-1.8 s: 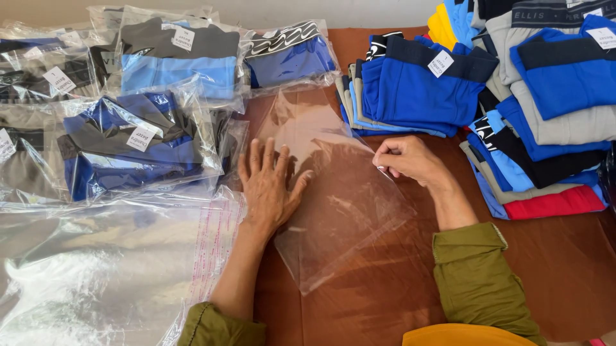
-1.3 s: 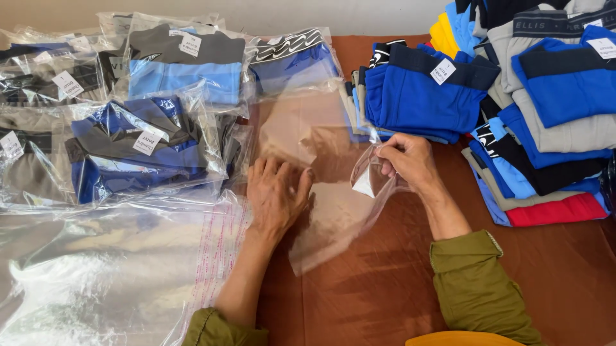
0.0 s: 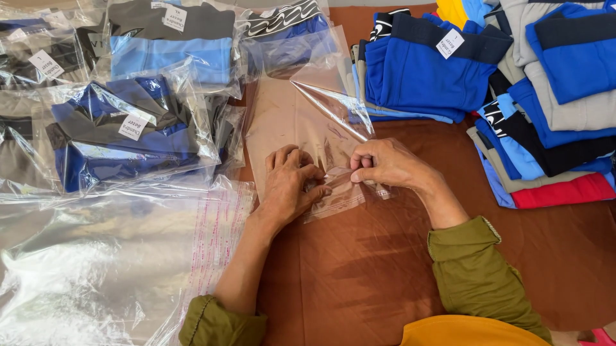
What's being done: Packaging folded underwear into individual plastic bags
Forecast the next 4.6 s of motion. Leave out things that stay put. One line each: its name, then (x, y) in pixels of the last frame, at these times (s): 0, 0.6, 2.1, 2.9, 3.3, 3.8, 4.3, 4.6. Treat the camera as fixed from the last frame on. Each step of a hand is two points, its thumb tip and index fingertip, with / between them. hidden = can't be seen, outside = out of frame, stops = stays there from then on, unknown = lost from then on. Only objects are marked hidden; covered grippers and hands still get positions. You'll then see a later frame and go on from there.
clear plastic bag: (308, 130) (319, 128) (296, 120) (296, 120) (296, 120) (296, 120) (311, 141) (318, 144)
blue boxer briefs with plain dark waistband: (435, 67) (435, 67) (343, 133) (336, 139) (342, 143) (332, 155) (379, 137) (382, 135)
left hand: (328, 190)/(321, 179) (321, 168)/(316, 172) (301, 159)/(302, 163) (335, 172)/(342, 152) (327, 178)/(331, 160) (324, 165)/(321, 142) (315, 194)/(310, 184) (320, 185)/(317, 185)
right hand: (354, 180)/(355, 169) (426, 98)/(415, 110) (381, 112)/(368, 122) (331, 155)/(344, 131) (358, 152)/(348, 138) (346, 171)/(335, 142) (399, 127)/(388, 111) (403, 125)/(393, 106)

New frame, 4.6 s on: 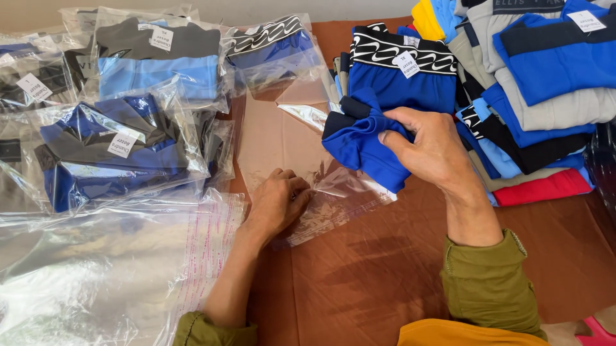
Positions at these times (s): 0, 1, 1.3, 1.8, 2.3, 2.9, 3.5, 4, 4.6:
clear plastic bag: (303, 154) (298, 136) (295, 130) (292, 116) (301, 110) (298, 105) (314, 128) (324, 130) (335, 145)
blue boxer briefs with plain dark waistband: (366, 142) (350, 180) (351, 166) (320, 175) (311, 153) (312, 133) (318, 131) (321, 127) (322, 126)
left hand: (310, 194)/(307, 193) (302, 172)/(306, 158) (302, 164)/(306, 153) (297, 161)/(299, 148) (297, 163)/(291, 138) (288, 175)/(283, 134) (311, 197)/(304, 136) (342, 227)/(364, 165) (362, 222)/(357, 169)
right hand: (384, 132)/(374, 114) (372, 175)/(349, 163) (371, 159)/(378, 162) (327, 181)/(328, 180) (313, 169)/(315, 132) (331, 153)/(332, 151) (331, 148)/(338, 145) (335, 144)/(334, 119) (333, 140)/(334, 114)

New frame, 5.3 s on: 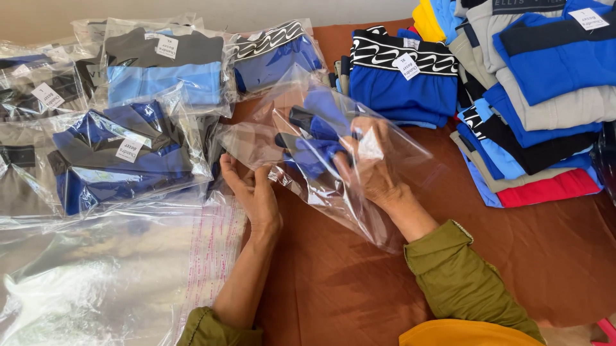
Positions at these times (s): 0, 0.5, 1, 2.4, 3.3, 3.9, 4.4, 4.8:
clear plastic bag: (325, 159) (328, 154) (332, 167) (322, 168) (328, 161) (325, 170) (320, 172) (318, 172)
blue boxer briefs with plain dark waistband: (318, 135) (323, 145) (317, 157) (313, 154) (296, 134) (292, 139) (297, 141) (297, 140)
left hand: (265, 166)/(225, 157) (271, 158)/(232, 155) (282, 171)/(229, 154) (278, 163)/(222, 159) (280, 169)/(221, 153) (280, 169)/(227, 154) (261, 165)/(229, 151) (260, 167)/(225, 150)
right hand: (334, 153)/(347, 146) (322, 185)/(324, 177) (319, 174)/(320, 138) (322, 186)/(325, 168) (330, 178)/(317, 152) (426, 137)/(416, 157) (373, 151)/(374, 156) (367, 145)/(366, 150)

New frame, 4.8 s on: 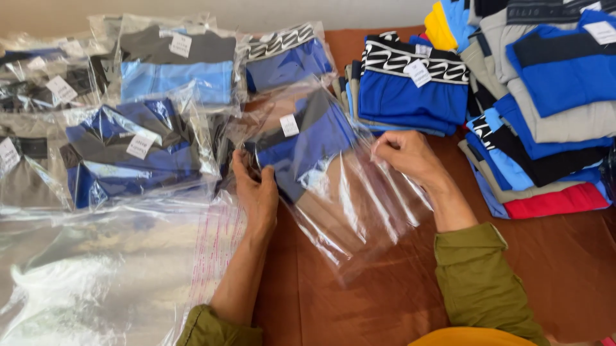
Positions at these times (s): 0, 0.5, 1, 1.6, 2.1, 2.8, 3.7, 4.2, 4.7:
clear plastic bag: (325, 175) (332, 203) (332, 226) (331, 232) (334, 232) (331, 218) (326, 208) stops
blue boxer briefs with plain dark waistband: (306, 142) (313, 165) (319, 186) (324, 196) (327, 194) (326, 185) (323, 176) stops
left hand: (268, 167)/(234, 149) (259, 162)/(234, 153) (261, 160)/(254, 152) (259, 157)/(259, 149) (277, 166)/(256, 152) (264, 155)/(246, 142) (285, 168)/(268, 179) (287, 174)/(263, 180) (284, 217)/(269, 168)
right hand: (376, 149)/(373, 154) (380, 174)/(380, 177) (375, 170)/(375, 173) (381, 147)/(379, 149) (380, 143)/(378, 145) (382, 129)/(379, 131) (385, 177)/(385, 180) (382, 182)/(384, 184) (383, 195)/(386, 193)

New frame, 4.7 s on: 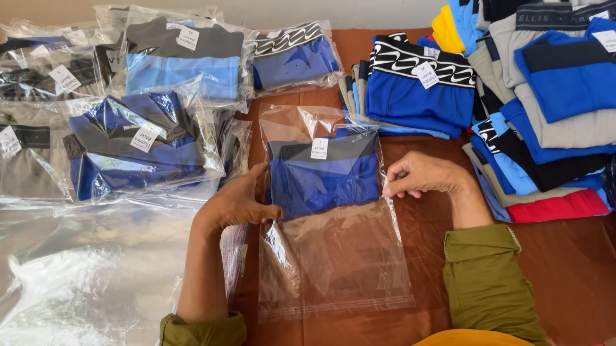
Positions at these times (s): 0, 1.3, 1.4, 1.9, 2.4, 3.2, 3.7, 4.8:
clear plastic bag: (329, 210) (344, 180) (339, 175) (321, 134) (323, 131) (335, 163) (331, 173) (333, 179)
blue boxer briefs with plain dark waistband: (323, 175) (329, 131) (329, 128) (321, 126) (323, 128) (335, 168) (334, 179) (333, 184)
left hand: (288, 215)/(274, 165) (269, 165)/(250, 120) (276, 169)/(254, 121) (260, 147)/(247, 124) (253, 146)/(247, 150) (305, 181)/(273, 199) (292, 196)/(284, 175) (286, 178)/(267, 186)
right hand: (387, 196)/(390, 195) (414, 121)/(411, 118) (411, 122)/(409, 117) (389, 130)/(402, 117) (398, 130)/(412, 124) (396, 171)/(404, 184) (379, 161)/(378, 152) (374, 153)/(372, 143)

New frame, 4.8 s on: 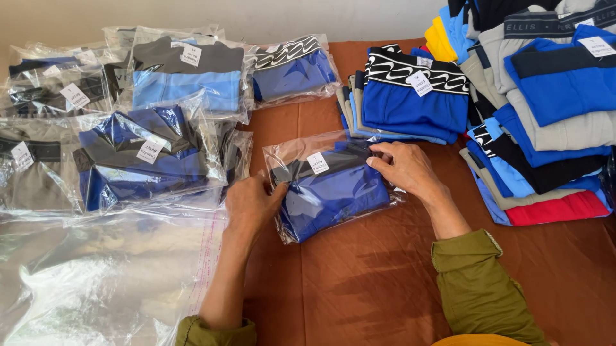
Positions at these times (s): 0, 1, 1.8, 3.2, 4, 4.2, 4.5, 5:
clear plastic bag: (332, 185) (328, 174) (332, 143) (188, 113) (175, 115) (156, 114) (155, 120) (155, 120)
blue boxer briefs with plain dark waistband: (332, 190) (326, 180) (330, 149) (188, 116) (175, 119) (156, 118) stops
left hand: (286, 185)/(268, 194) (278, 166)/(272, 171) (274, 159)/(259, 158) (139, 147)/(116, 148) (130, 161)/(112, 155) (130, 146)/(66, 172) (151, 142)/(89, 142) (183, 155)/(174, 138)
right hand: (371, 160)/(370, 150) (372, 162)/(374, 156) (375, 149)/(381, 131) (366, 153)/(364, 144) (368, 154)/(363, 148) (367, 154)/(363, 149) (357, 160)/(353, 155) (358, 160)/(352, 157)

